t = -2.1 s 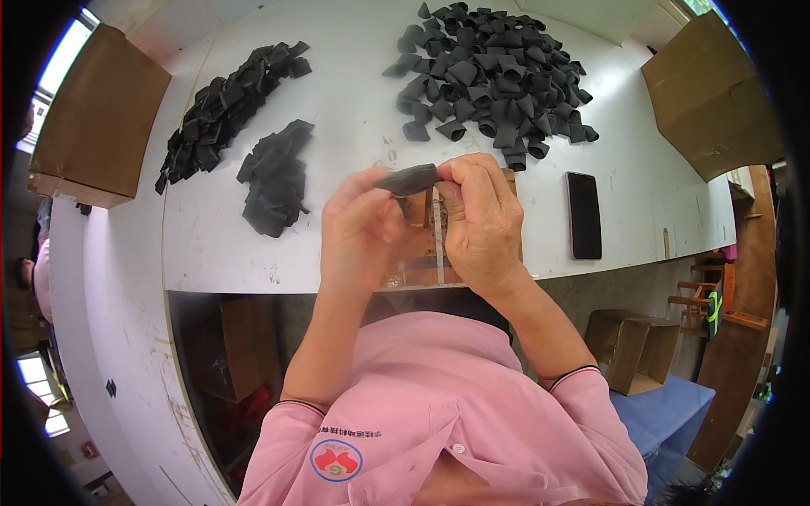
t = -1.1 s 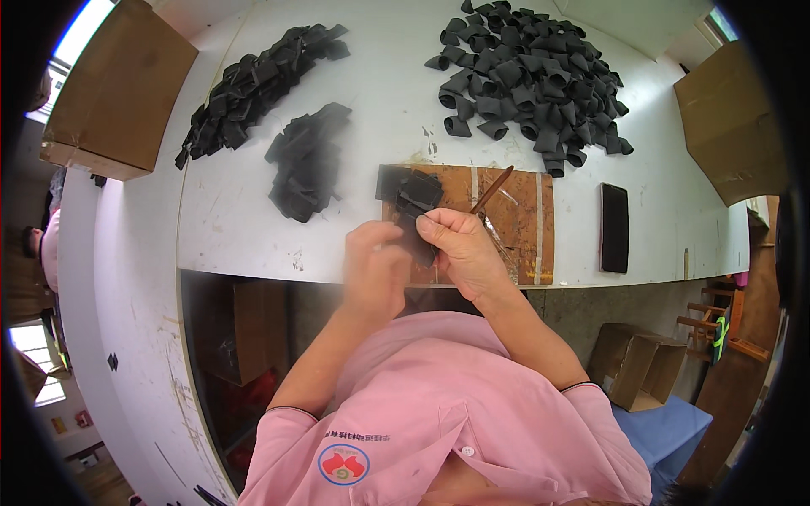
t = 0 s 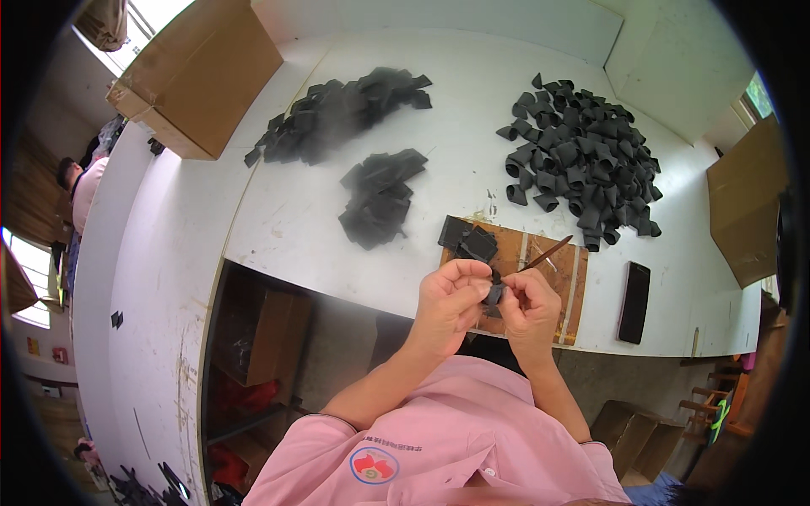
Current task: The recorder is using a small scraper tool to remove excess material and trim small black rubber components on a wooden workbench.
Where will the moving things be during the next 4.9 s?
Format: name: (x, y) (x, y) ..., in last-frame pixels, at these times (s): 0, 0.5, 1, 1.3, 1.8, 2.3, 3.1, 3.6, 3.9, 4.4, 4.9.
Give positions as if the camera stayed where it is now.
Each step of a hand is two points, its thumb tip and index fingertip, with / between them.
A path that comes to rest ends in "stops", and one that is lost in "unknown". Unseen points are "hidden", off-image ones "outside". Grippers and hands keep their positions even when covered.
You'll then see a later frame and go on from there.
small black fabric sleeve: (494, 291) (546, 264) (546, 247) (529, 232) (521, 242) hidden hidden hidden hidden hidden hidden
small black fabric sleeve: hidden hidden hidden hidden hidden (475, 249) (508, 293) (502, 293) (504, 284) (511, 294) (536, 240)
left hand: (484, 291)/(481, 271) (520, 251)/(536, 230) (537, 235)/(534, 202) (515, 222)/(524, 221) (495, 227)/(499, 217) (469, 236)/(466, 231) (485, 285)/(487, 280) (488, 293)/(488, 291) (496, 294)/(495, 287) (508, 295)/(511, 282) (512, 236)/(534, 220)
right hand: (502, 291)/(503, 283) (570, 244)/(558, 269) (553, 247)/(562, 238) (537, 257)/(555, 242) (552, 250)/(560, 247) (530, 298)/(525, 301) (515, 276)/(505, 281) (506, 278)/(496, 279) (506, 307)/(517, 293) (525, 288)/(522, 287) (560, 226)/(550, 253)

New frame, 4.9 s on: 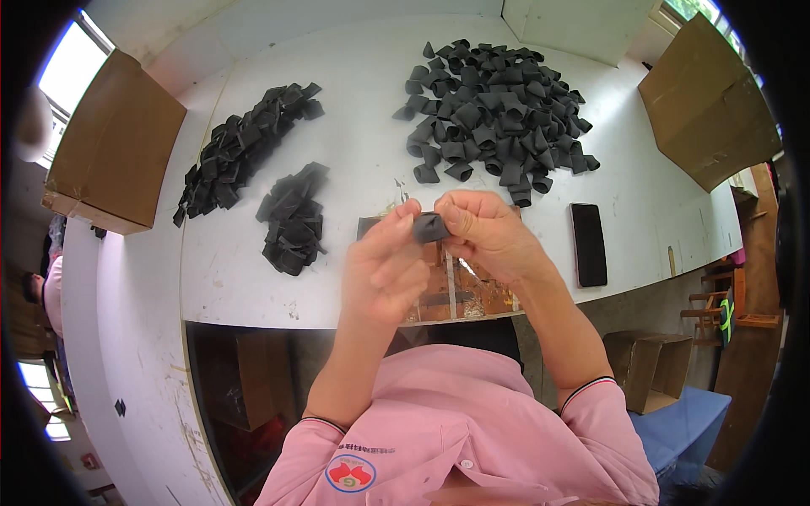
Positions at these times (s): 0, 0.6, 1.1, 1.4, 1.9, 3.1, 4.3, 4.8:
small black fabric sleeve: (429, 228) (435, 237) (412, 222) (434, 235) (424, 200) hidden hidden hidden
small black fabric sleeve: hidden hidden hidden hidden hidden (393, 235) (435, 277) (429, 273)
left hand: (403, 231)/(422, 207) (412, 231)/(412, 208) (386, 219)/(393, 212) (407, 234)/(412, 222) (388, 237)/(389, 232) (376, 235)/(375, 227) (420, 293)/(417, 291) (415, 287)/(413, 271)
right hand: (449, 206)/(451, 235) (438, 222)/(442, 240) (436, 244)/(449, 223) (453, 241)/(462, 231) (464, 199)/(464, 210) (439, 291)/(437, 298) (433, 297)/(445, 277) (440, 277)/(439, 272)

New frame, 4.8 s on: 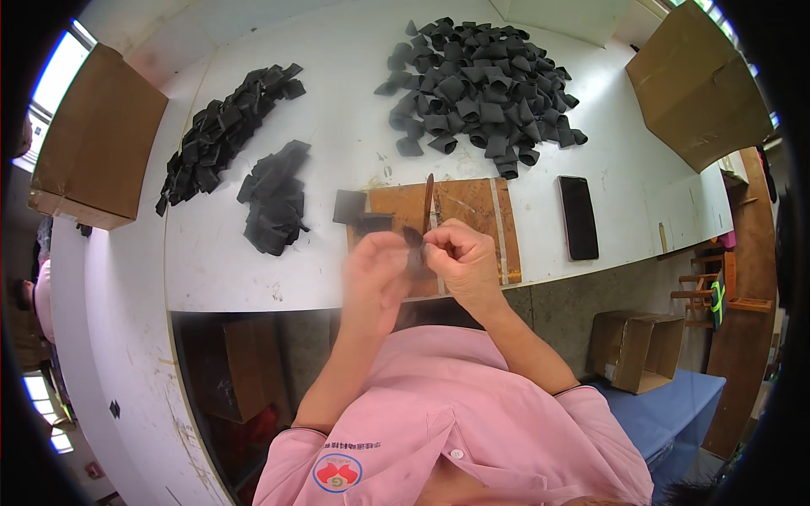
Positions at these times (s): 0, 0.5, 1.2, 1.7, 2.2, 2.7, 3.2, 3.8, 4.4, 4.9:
small black fabric sleeve: (414, 248) (427, 244) (408, 201) (422, 198) (407, 195) (396, 190) (420, 190) (407, 192) (430, 195) (404, 189)
left hand: (400, 260)/(396, 244) (403, 250)/(397, 214) (382, 196)/(393, 169) (416, 196)/(418, 165) (371, 185)/(385, 189) (360, 189)/(376, 187) (416, 196)/(414, 182) (410, 201)/(405, 183) (405, 196)/(404, 197) (375, 180)/(388, 175)
right hand: (426, 251)/(425, 246) (440, 229)/(445, 252) (423, 173)/(432, 206) (438, 200)/(450, 178) (423, 209)/(433, 191) (427, 208)/(437, 198) (429, 206)/(430, 193) (430, 199)/(429, 186) (433, 206)/(432, 200) (433, 208)/(440, 202)

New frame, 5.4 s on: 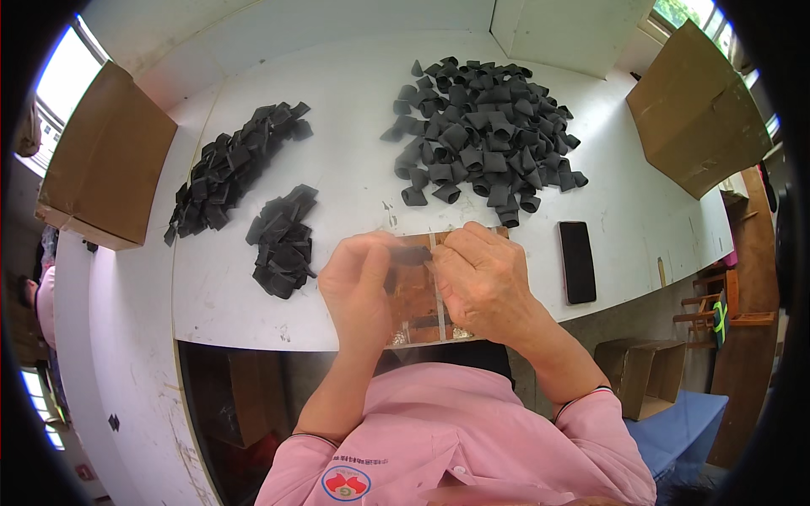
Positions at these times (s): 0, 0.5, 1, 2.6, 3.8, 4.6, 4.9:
small black fabric sleeve: (409, 256) (447, 268) (436, 303) hidden hidden hidden hidden
small black fabric sleeve: (358, 257) (358, 257) (358, 257) (373, 282) (426, 297) (421, 271) (413, 270)
left hand: (377, 248)/(388, 251) (422, 299)/(406, 271) (417, 308)/(414, 306) (367, 281)/(356, 276) (424, 302)/(420, 295) (386, 257)/(402, 241) (385, 250)/(404, 240)
right hand: (437, 273)/(444, 267) (464, 286)/(448, 304) (446, 325)/(463, 312) (425, 323)/(427, 316) (445, 301)/(447, 295) (435, 242)/(437, 270) (427, 247)/(428, 272)

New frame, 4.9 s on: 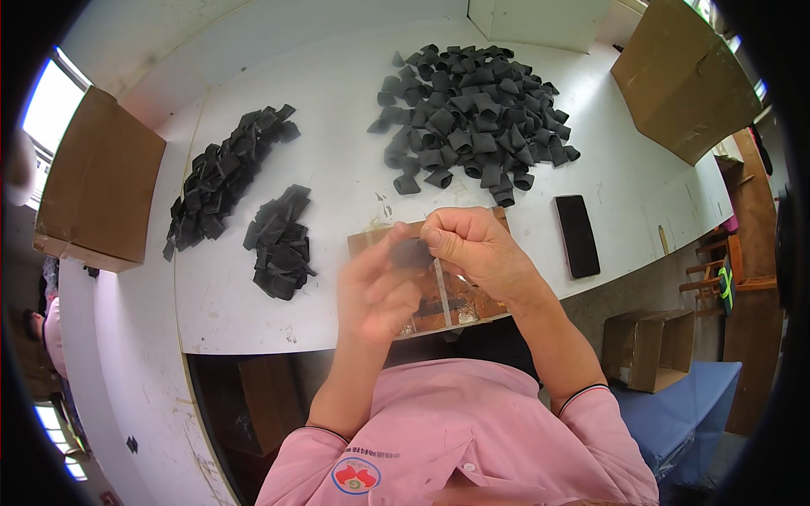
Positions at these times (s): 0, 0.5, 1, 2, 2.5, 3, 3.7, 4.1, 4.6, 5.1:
small black fabric sleeve: (410, 254) (427, 242) (402, 240) hidden hidden hidden hidden hidden hidden hidden
small black fabric sleeve: (383, 270) (383, 270) (383, 270) (421, 297) (447, 304) (437, 306) (435, 302) (433, 305) (426, 253) (405, 242)
left hand: (382, 239)/(401, 227) (432, 255)/(427, 220) (368, 237)/(379, 237) (403, 295)/(399, 289) (413, 299)/(416, 299) (425, 302)/(423, 303) (426, 300)/(421, 287) (413, 297)/(411, 280) (402, 248)/(401, 224) (377, 237)/(383, 233)
right hand: (424, 231)/(427, 257) (445, 256)/(453, 228) (432, 253)/(435, 239) (440, 303)/(445, 294) (449, 308)/(455, 299) (439, 320)/(447, 301) (445, 296)/(448, 291) (445, 289)/(444, 306) (432, 227)/(437, 248) (416, 264)/(437, 238)

